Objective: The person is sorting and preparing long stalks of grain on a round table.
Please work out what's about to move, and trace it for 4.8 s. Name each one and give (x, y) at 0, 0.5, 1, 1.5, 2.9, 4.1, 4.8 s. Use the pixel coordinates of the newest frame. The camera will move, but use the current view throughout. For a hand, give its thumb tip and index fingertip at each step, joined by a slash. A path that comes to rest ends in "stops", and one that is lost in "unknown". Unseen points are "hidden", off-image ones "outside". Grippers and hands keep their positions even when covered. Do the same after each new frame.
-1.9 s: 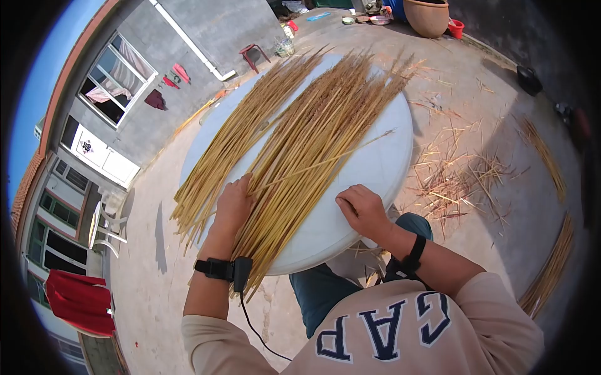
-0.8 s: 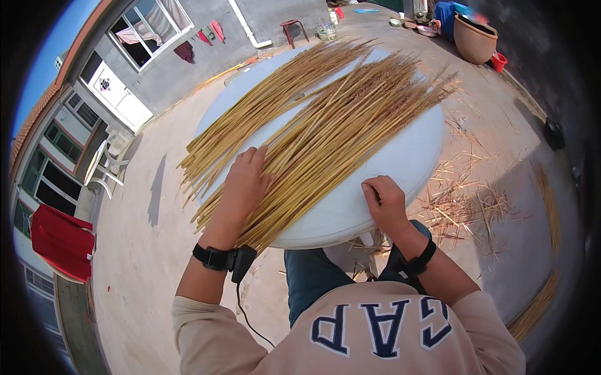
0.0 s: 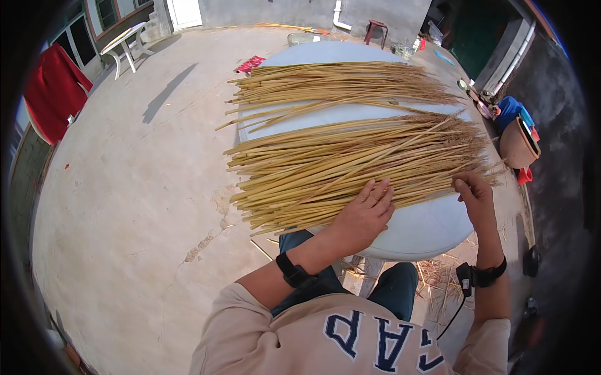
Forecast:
small bunch of grain stalks: (324, 106) (324, 106) (324, 106) (329, 113) (399, 149) (469, 185) (477, 155)
thick grain stalk: hidden hidden hidden hidden (379, 146) (463, 154) (474, 144)
left hand: (384, 231)/(395, 206) (380, 227)/(388, 202) (374, 226)/(384, 207) (372, 224)/(381, 205) (380, 227)/(388, 208) (429, 258)/(429, 256) (428, 247)/(429, 244)
right hand: (456, 183)/(453, 180) (360, 139)/(354, 124) (340, 114)/(330, 99) (338, 120)/(326, 105) (466, 116)/(459, 100) (473, 208)/(490, 188) (451, 208)/(444, 199)

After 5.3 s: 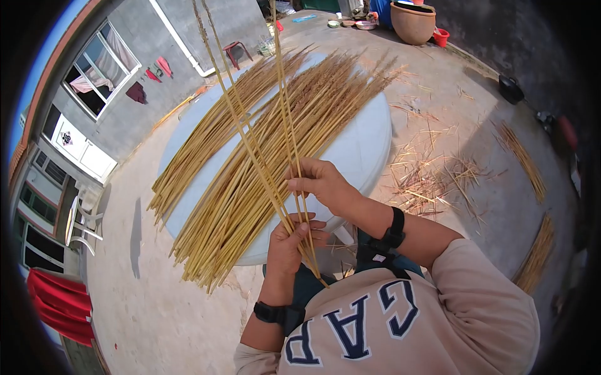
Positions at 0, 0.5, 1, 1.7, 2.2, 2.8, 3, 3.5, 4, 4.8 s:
small bunch of grain stalks: (285, 112) (289, 142) (273, 149) (294, 124) (304, 97) (245, 113) (246, 126) (215, 147) (197, 141) hidden
thick grain stalk: (244, 141) (266, 166) (273, 162) (247, 166) (234, 178) (201, 159) (209, 162) (190, 164) (193, 141) (207, 130)
left hand: (306, 225)/(312, 219) (304, 225)/(315, 214) (306, 226)/(319, 218) (285, 232)/(300, 224) (285, 243)/(294, 230) (236, 195)/(239, 175) (248, 203)/(250, 184) (238, 198)/(241, 190) (184, 210)/(181, 215) (205, 210)/(200, 205)
right hand: (290, 187)/(289, 182) (294, 184)/(291, 182) (285, 203)/(286, 201) (285, 186)/(286, 188) (296, 112)/(294, 112) (269, 174)/(269, 170) (265, 196)/(260, 186) (246, 231)/(243, 225) (312, 186)/(307, 185) unknown

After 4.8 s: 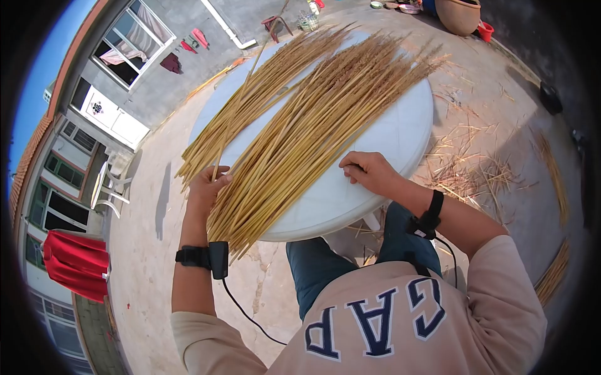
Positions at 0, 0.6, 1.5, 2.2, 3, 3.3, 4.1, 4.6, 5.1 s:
thick grain stalk: (240, 98) (246, 109) (257, 79) (270, 110) (257, 114) (254, 114) (250, 107) (266, 105) (259, 129)
short dry leaf strip: hidden hidden hidden hidden hidden hidden hidden (318, 157) (359, 128)
left hand: (232, 179)/(228, 174) (231, 183)/(226, 181) (294, 123)/(299, 117) (285, 125)/(292, 116) (281, 132)/(284, 125) (281, 132)/(282, 126) (289, 132)/(292, 123) (294, 135)/(297, 120) (274, 133)/(268, 122)

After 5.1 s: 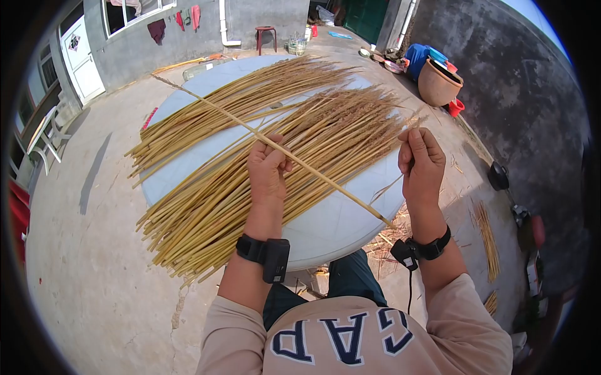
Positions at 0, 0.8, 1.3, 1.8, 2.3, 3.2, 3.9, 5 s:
thick grain stalk: (268, 141) (278, 133) (275, 128) (417, 88) (364, 109) (205, 209) (184, 246) (278, 123)
bent dry leaf sheath: hidden (284, 125) (292, 126) (324, 173) (106, 280) hidden hidden hidden
left hand: (283, 150)/(280, 137) (294, 151)/(290, 138) (296, 157)/(294, 139) (319, 188)/(327, 157) (112, 296)/(98, 270) (234, 220)/(233, 206) (213, 253)/(222, 247) (280, 288)/(279, 278)
right hand: (415, 130)/(403, 136) (410, 157)/(416, 142) (334, 201)/(329, 205) (403, 167)/(391, 173) (382, 193)/(370, 201) (319, 259)/(312, 258) (318, 264)/(314, 259) (356, 225)/(346, 231)

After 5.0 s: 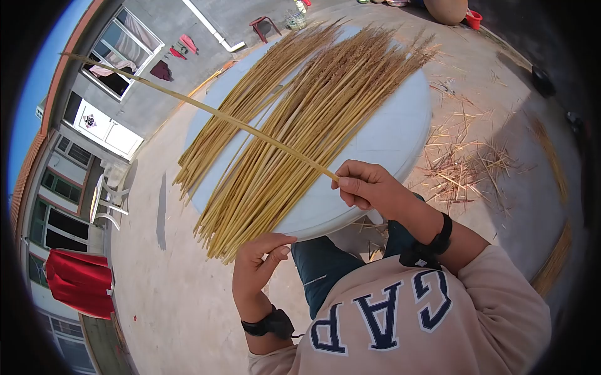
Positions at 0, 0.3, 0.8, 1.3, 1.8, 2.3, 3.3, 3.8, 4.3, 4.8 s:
thick grain stalk: (230, 120) (212, 209) (210, 223) (207, 237) (225, 95) (380, 34) (241, 196) (335, 97) (240, 196) (236, 210)
pale dry leaf sheath: hidden hidden hidden hidden (254, 228) (266, 234) hidden hidden hidden hidden
long dry leaf sheath: hidden hidden hidden hidden hidden (281, 66) (250, 215) (261, 224) (285, 217) (282, 210)
left hand: (293, 254)/(293, 245) (244, 215)/(247, 202) (241, 223)/(244, 216) (247, 231)/(247, 226) (284, 230)/(288, 225) (275, 235)/(280, 231) (286, 206)/(294, 212) (268, 220)/(283, 225) (303, 213)/(301, 203) (292, 213)/(292, 207)
right hand: (343, 178)/(338, 186) (331, 217)/(330, 225) (336, 216)/(335, 218) (333, 221)/(335, 218) (346, 164)/(342, 171) (394, 115)/(381, 124) (333, 210)/(333, 211) (370, 152)/(362, 164) (338, 211)/(337, 225) (337, 219)/(336, 227)

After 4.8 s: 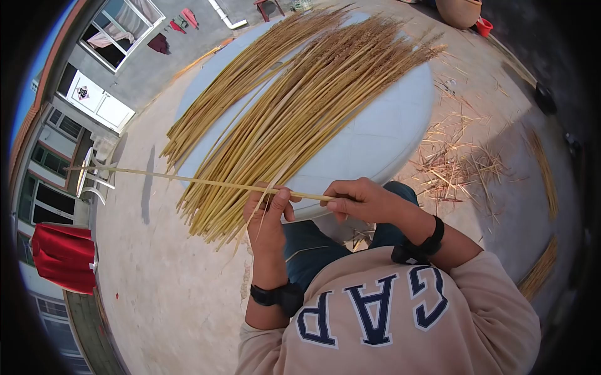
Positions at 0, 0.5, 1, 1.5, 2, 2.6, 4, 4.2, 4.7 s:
thick grain stalk: (221, 184) (245, 198) (251, 197) (271, 181) (219, 197) (227, 195) (270, 87) hidden hidden
left hand: (280, 191)/(281, 185) (219, 192)/(225, 186) (185, 209)/(200, 197) (186, 209)/(203, 197) (206, 195)/(222, 186) (230, 196)/(241, 185) (218, 156)/(214, 150) (187, 167)/(184, 160) (197, 148)/(195, 131)
right hand: (328, 201)/(326, 209) (347, 192)/(339, 193) (355, 178)/(355, 175) (377, 149)/(374, 157) (445, 105)/(416, 102) (352, 198)/(352, 201) (368, 137)/(368, 136) stops

